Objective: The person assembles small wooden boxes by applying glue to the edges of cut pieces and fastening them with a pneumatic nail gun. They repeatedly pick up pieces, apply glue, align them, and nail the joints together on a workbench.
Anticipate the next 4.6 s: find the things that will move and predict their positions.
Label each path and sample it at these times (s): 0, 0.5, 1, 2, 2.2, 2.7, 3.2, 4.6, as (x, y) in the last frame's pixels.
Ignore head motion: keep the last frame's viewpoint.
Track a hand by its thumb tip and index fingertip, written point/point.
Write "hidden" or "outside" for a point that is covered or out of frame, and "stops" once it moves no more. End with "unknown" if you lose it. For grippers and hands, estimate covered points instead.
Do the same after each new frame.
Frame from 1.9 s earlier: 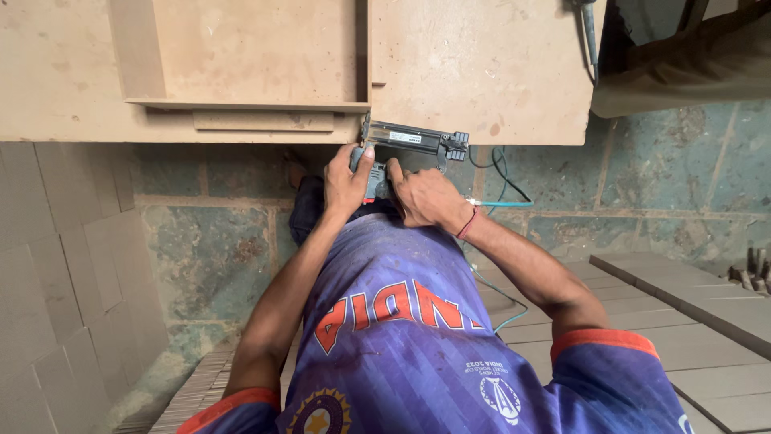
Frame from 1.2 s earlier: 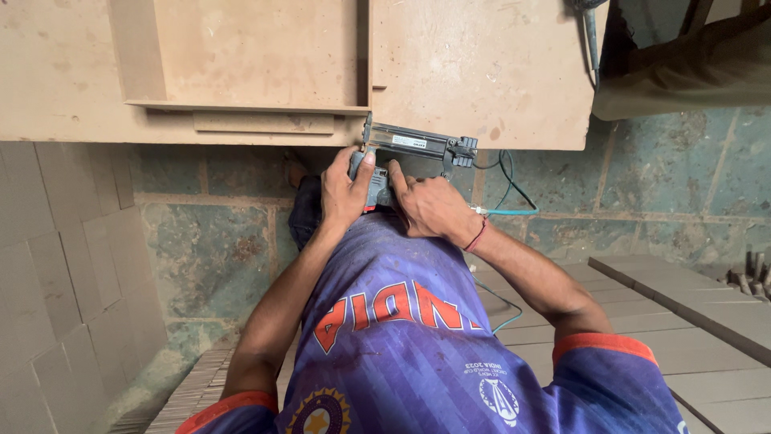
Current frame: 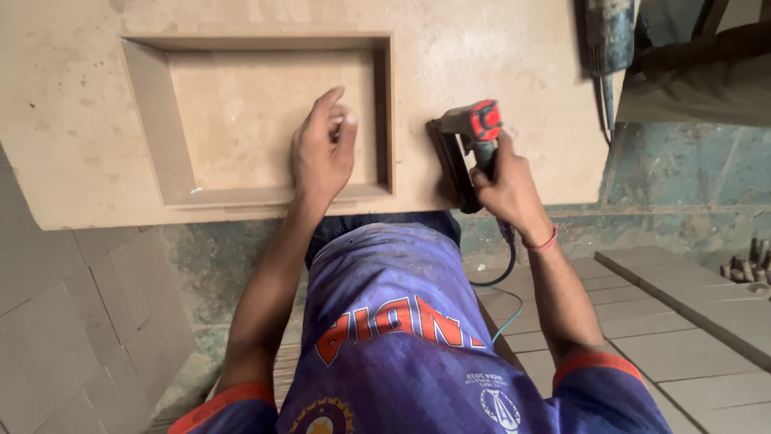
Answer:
grey and red pneumatic nail gun: (472, 142) (455, 93) (446, 103) (452, 102) (451, 104) (454, 115) (471, 89) outside
open wooden box frame: (267, 118) (271, 118) (279, 103) (283, 90) (280, 94) (283, 99) (275, 109) (295, 110)
left hand: (350, 115)/(338, 87) (395, 48)/(365, 33) (398, 55)/(380, 41) (409, 58)/(391, 36) (404, 57)/(390, 40) (405, 59)/(390, 42) (400, 64)/(381, 45) (432, 78)/(396, 37)
right hand: (477, 168)/(488, 126) (456, 96)/(455, 98) (448, 117)/(444, 105) (452, 116)/(450, 105) (449, 117)/(446, 107) (458, 135)/(452, 118) (474, 106)/(466, 92) outside

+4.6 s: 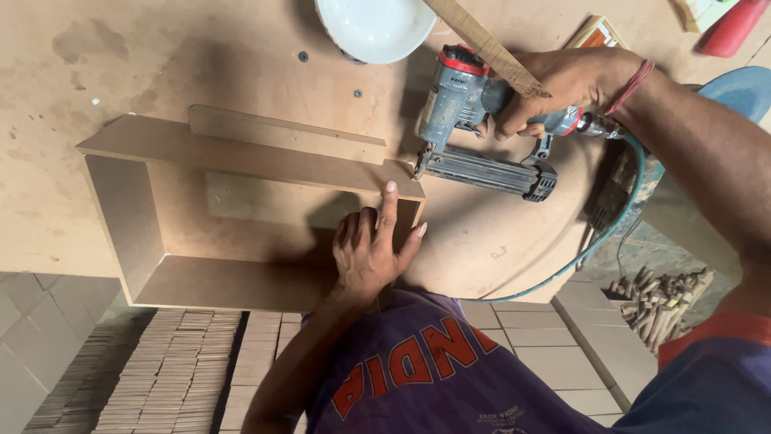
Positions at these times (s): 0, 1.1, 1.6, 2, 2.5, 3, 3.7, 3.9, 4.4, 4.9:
grey and red pneumatic nail gun: (479, 123) (494, 125) (494, 146) (466, 199) (272, 116) (99, 7) (190, 32) (214, 52) (208, 47) (209, 46)
open wooden box frame: (253, 217) (257, 217) (197, 194) (215, 199) (220, 191) (225, 181) (202, 175) (206, 179) (220, 179) (224, 177)
left hand: (421, 226)/(391, 182) (421, 221)/(390, 178) (94, 137)/outside (94, 126)/(43, 61) (121, 150)/(68, 71) (137, 166)/(86, 87) (84, 121)/(84, 104) (90, 131)/(92, 114) (119, 142)/(101, 117) (129, 147)/(112, 127)
right hand: (507, 138)/(482, 127) (510, 149)/(526, 148) (507, 182)/(528, 177) (464, 237)/(490, 226) (283, 172)/(304, 166) (125, 60)/(135, 36) (202, 46)/(181, 13) (225, 70)/(239, 68) (215, 60)/(223, 41) (214, 64)/(230, 32)

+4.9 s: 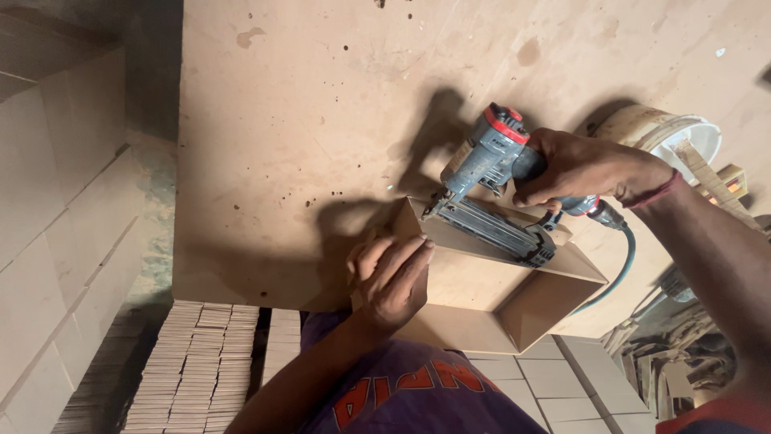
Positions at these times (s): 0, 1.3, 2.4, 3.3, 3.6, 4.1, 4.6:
grey and red pneumatic nail gun: (500, 178) (551, 190) (416, 188) (414, 187) (412, 200) (414, 201) (400, 237)
open wooden box frame: (479, 282) (541, 321) stops
left hand: (431, 255)/(430, 242) (387, 205)/(375, 164) (365, 135)/(407, 116) (372, 143)/(407, 126) (376, 149)/(403, 138) (388, 159)/(405, 144) (377, 184)/(367, 159)
right hand: (515, 202)/(519, 171) (589, 199)/(548, 191) (344, 214)/(422, 191) (340, 219)/(420, 193) (333, 225)/(421, 205) (334, 226)/(422, 207) (326, 263)/(418, 239)

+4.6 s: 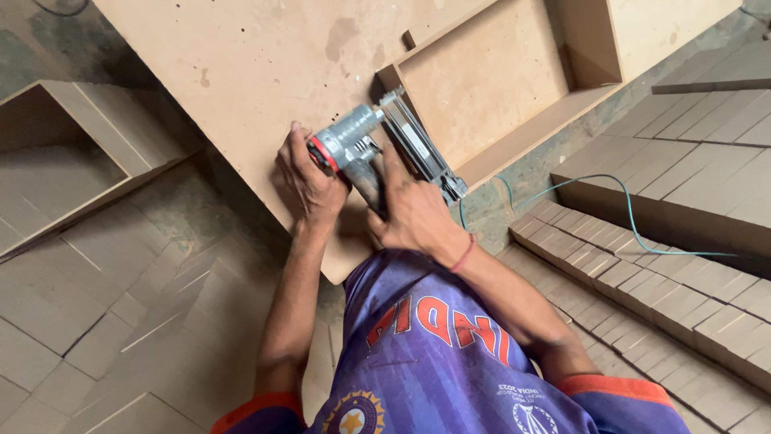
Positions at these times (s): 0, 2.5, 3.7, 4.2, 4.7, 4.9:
grey and red pneumatic nail gun: (379, 151) (507, 183) (533, 186) (541, 186) (581, 184) (533, 188)
right hand: (374, 215)/(394, 143) (496, 188)/(491, 179) (518, 198)/(513, 188) (525, 198)/(520, 188) (577, 192)/(555, 174) (502, 211)/(532, 169)

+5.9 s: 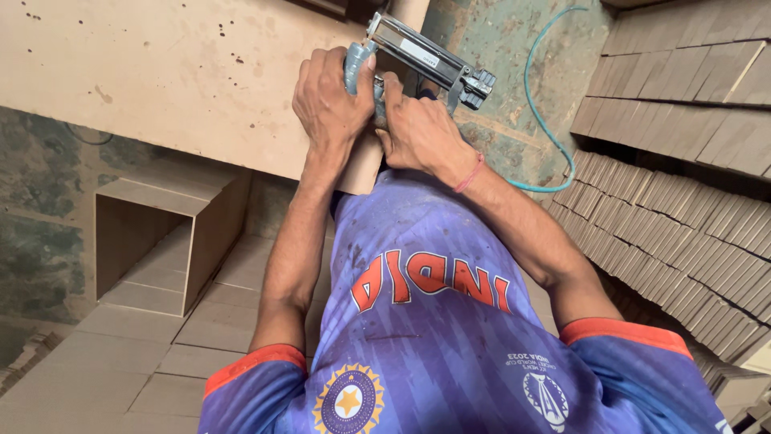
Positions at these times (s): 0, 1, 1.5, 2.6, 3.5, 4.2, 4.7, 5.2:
grey and red pneumatic nail gun: (407, 72) (412, 69) (477, 43) outside stops
open wooden box frame: (337, 6) (337, 6) (337, 6) outside (208, 188) (230, 207) (238, 212) (236, 219)
left hand: (369, 61)/(348, 56) (372, 57)/(348, 48) (345, 46)/(336, 38) (424, 77)/(429, 52) (264, 231)/(266, 250) (257, 213)/(266, 239) (269, 212)/(276, 238) (270, 213)/(277, 241)
right hand: (385, 133)/(394, 75) (389, 136)/(400, 75) (488, 83)/(516, 8) outside (243, 149)/(250, 132) (293, 117)/(263, 92) (287, 105)/(252, 82) (287, 102)/(250, 80)

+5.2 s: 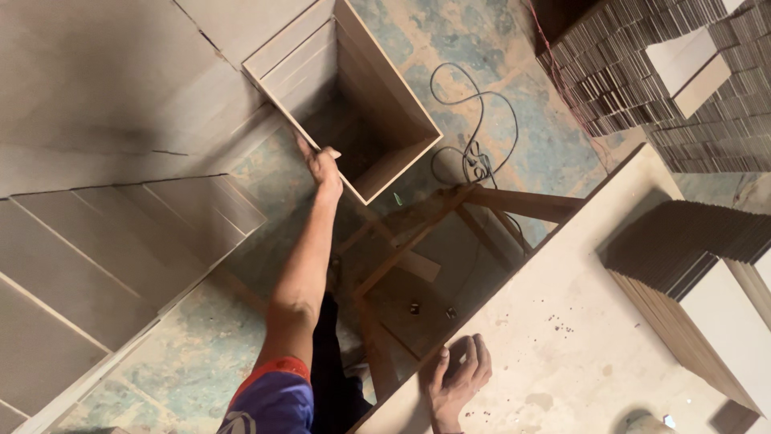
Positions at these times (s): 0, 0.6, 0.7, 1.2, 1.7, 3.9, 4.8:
open wooden box frame: (342, 99) (342, 93) (343, 94) (346, 92) outside stops
bunch of short wooden panels: hidden hidden hidden hidden hidden outside (460, 378)
left hand: (332, 153)/(293, 126) (332, 153)/(294, 121) (333, 153)/(293, 120) (337, 149)/(298, 118) (354, 156)/(347, 151) (455, 286)/(447, 267) (454, 403)/(499, 375)
right hand: (445, 350)/(471, 339) (440, 355)/(466, 344) (441, 355)/(467, 344) (445, 351)/(471, 340) (454, 307)/(481, 296) outside (452, 395)/(454, 404)

